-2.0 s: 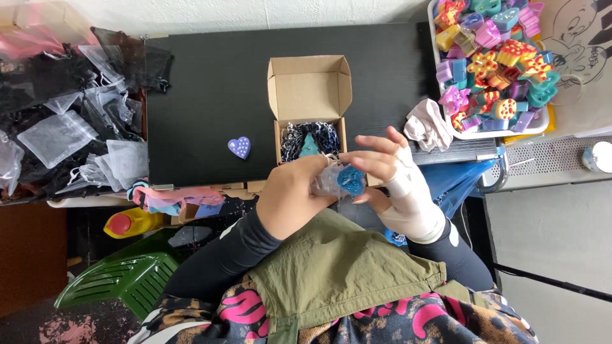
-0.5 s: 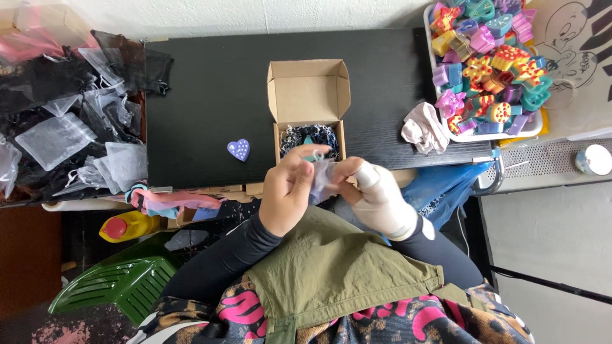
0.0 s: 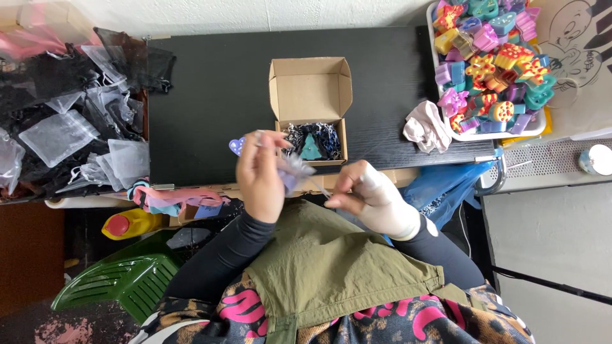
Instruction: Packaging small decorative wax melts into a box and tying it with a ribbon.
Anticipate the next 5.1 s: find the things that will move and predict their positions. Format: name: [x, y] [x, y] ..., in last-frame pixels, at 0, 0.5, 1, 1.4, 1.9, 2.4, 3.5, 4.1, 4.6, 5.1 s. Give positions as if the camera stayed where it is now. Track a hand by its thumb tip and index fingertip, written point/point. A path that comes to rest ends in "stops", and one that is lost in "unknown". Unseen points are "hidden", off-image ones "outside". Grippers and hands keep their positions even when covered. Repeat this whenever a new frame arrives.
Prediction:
blue wax melt: [290, 179] [299, 180] [339, 159] [339, 132] [297, 131] [307, 129] hidden hidden [294, 126] [285, 126]
sheer white organza bag: [294, 173] [304, 174] [343, 151] [347, 125] [308, 129] [317, 127] [305, 122] [308, 127] [301, 119] [292, 120]
small brown cardboard box: [311, 124] [311, 124] [311, 124] [311, 124] [311, 124] [311, 124] [311, 124] [311, 124] [303, 110] [299, 110]
left hand: [266, 139]/[281, 141] [280, 137]/[289, 140] [299, 152]/[295, 154] [312, 168]/[307, 146] [299, 135]/[290, 118] [311, 137]/[308, 117] [288, 131]/[291, 116] [302, 135]/[292, 133] [299, 131]/[289, 124] [249, 161]/[236, 136]
right hand: [331, 203]/[346, 188] [330, 206]/[325, 153] [353, 143]/[349, 139] [364, 133]/[364, 132] [335, 158]/[337, 143] [326, 130]/[321, 130] [304, 125]/[316, 110] [320, 130]/[324, 124] [325, 131]/[318, 118] [342, 152]/[340, 145]

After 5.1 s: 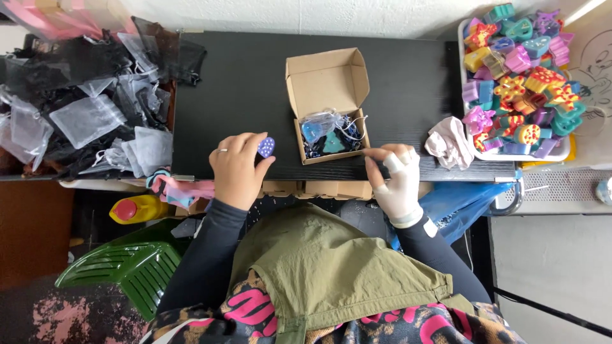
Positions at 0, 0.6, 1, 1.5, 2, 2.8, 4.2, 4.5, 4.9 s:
purple dotted heart wax melt: [266, 146] [341, 190] [352, 192] [343, 195] [357, 200] [349, 223] [346, 234] [352, 233] [361, 243]
sheer white organza bag: hidden hidden hidden [226, 120] [317, 195] [312, 223] [302, 225] [316, 221] [321, 214]
left hand: [273, 161]/[264, 135] [313, 190]/[305, 150] [146, 146]/[126, 149] [205, 146]/[194, 151] [283, 182]/[300, 189] [323, 205]/[319, 196] [311, 198]/[309, 193] [317, 199]/[317, 174] [320, 240]/[342, 200]
right hand: [367, 161]/[367, 153] [343, 208]/[330, 168] [349, 208]/[344, 180] [341, 216]/[329, 182] [351, 224]/[339, 188] [347, 248]/[330, 213] [344, 261]/[325, 231] [347, 260]/[332, 225] [357, 276]/[340, 235]

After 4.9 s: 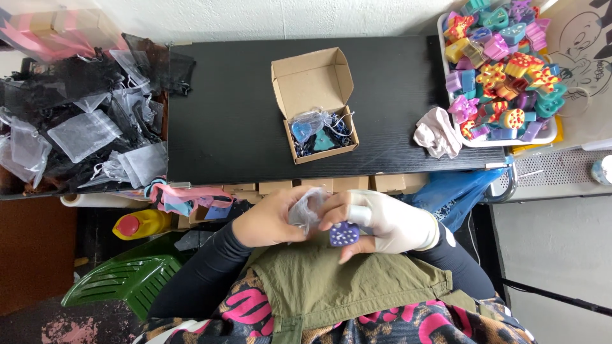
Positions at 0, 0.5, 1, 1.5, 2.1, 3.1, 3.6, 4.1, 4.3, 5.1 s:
purple dotted heart wax melt: [343, 233] [334, 208] [324, 201] [312, 202] [302, 210] [342, 173] [368, 147] [336, 148] [334, 149] [339, 142]
sheer white organza bag: [307, 210] [312, 204] [317, 200] [315, 194] [307, 198] [345, 166] [370, 139] [335, 144] [332, 144] [337, 134]
small brown cardboard box: [316, 114] [316, 114] [316, 114] [316, 114] [316, 114] [316, 114] [324, 118] [317, 131] [317, 130] [315, 125]
left hand: [309, 236]/[329, 196] [321, 218]/[327, 186] [322, 222]/[333, 192] [329, 221]/[325, 189] [300, 171]/[315, 170] [296, 149]/[299, 142] [302, 158]/[300, 155] [293, 169]/[293, 169] [292, 171]/[293, 172] [334, 148]/[336, 134]
right hand: [345, 268]/[325, 229] [334, 234]/[326, 188] [326, 238]/[333, 203] [327, 213]/[335, 201] [318, 215]/[334, 208] [354, 159]/[345, 159] [375, 132]/[375, 130] [337, 135]/[328, 132] [333, 137]/[325, 133] [352, 138]/[357, 122]

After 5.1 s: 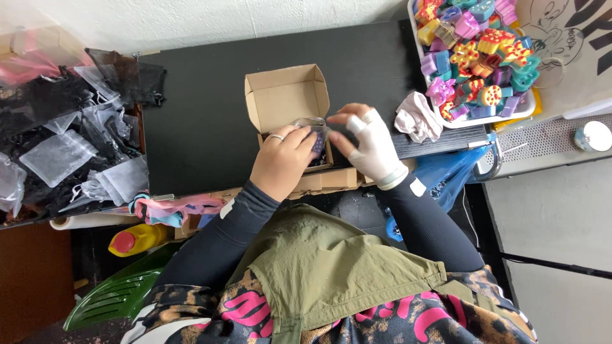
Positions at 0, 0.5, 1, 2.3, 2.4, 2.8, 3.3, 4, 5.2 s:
small brown cardboard box: [291, 128] [288, 130] [286, 130] [282, 127] [282, 128] [285, 131] [286, 131] [287, 128] [297, 168]
left hand: [312, 149]/[313, 135] [311, 159]/[308, 142] [312, 157]/[306, 146] [296, 140]/[291, 131] [298, 140]/[296, 132] [299, 145]/[294, 144] [300, 145]/[295, 144] [278, 153]/[260, 129] [284, 180]/[265, 147]
right hand: [328, 138]/[332, 121] [313, 167]/[320, 128] [307, 172]/[319, 138] [304, 154]/[312, 121] [306, 155]/[311, 123] [305, 160]/[316, 139] [300, 163]/[315, 133] [364, 116]/[345, 94] [330, 202]/[326, 135]

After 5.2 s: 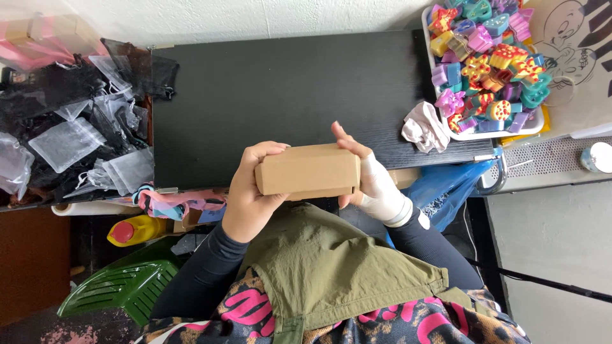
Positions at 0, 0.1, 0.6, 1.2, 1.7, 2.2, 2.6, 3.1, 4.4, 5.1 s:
small brown cardboard box: [309, 172] [311, 176] [321, 175] [321, 184] [309, 166] [301, 150] [304, 135] stops
left hand: [297, 184]/[279, 150] [297, 185]/[281, 153] [310, 198]/[293, 154] [308, 201]/[273, 133] [285, 181]/[298, 164] [286, 178]/[292, 159] [131, 203]/[121, 207] [150, 200]/[137, 207] [142, 203]/[142, 207] [130, 202]/[128, 199]
right hand: [340, 208]/[340, 142] [337, 212]/[341, 155] [339, 186]/[372, 124] [347, 191]/[382, 122] [339, 182]/[325, 159] [317, 180]/[313, 158] [316, 167]/[317, 143] stops

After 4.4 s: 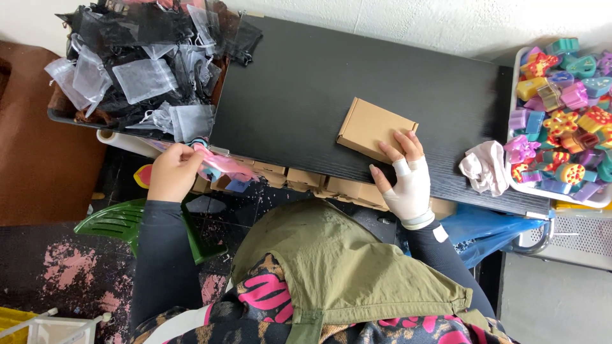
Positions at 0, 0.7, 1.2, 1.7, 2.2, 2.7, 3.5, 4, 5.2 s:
pink ribbon: hidden hidden hidden hidden hidden [203, 155] [182, 184] [198, 177] [178, 177]
light pink ribbon: hidden hidden hidden hidden hidden hidden [205, 195] [266, 213] [425, 173]
left hand: [200, 153]/[197, 156] [192, 148]/[190, 144] [201, 146]/[200, 141] [203, 151]/[205, 142] [206, 159]/[200, 136] [202, 149]/[200, 142] [180, 189]/[179, 186] [265, 215]/[277, 206] [146, 163]/[143, 147]
right hand: [373, 169]/[382, 145] [373, 170]/[383, 145] [374, 169]/[383, 146] [374, 169]/[385, 146] [375, 169]/[385, 146] [374, 167]/[384, 144] [374, 168]/[383, 144] [321, 205]/[317, 179] [490, 189]/[477, 201]

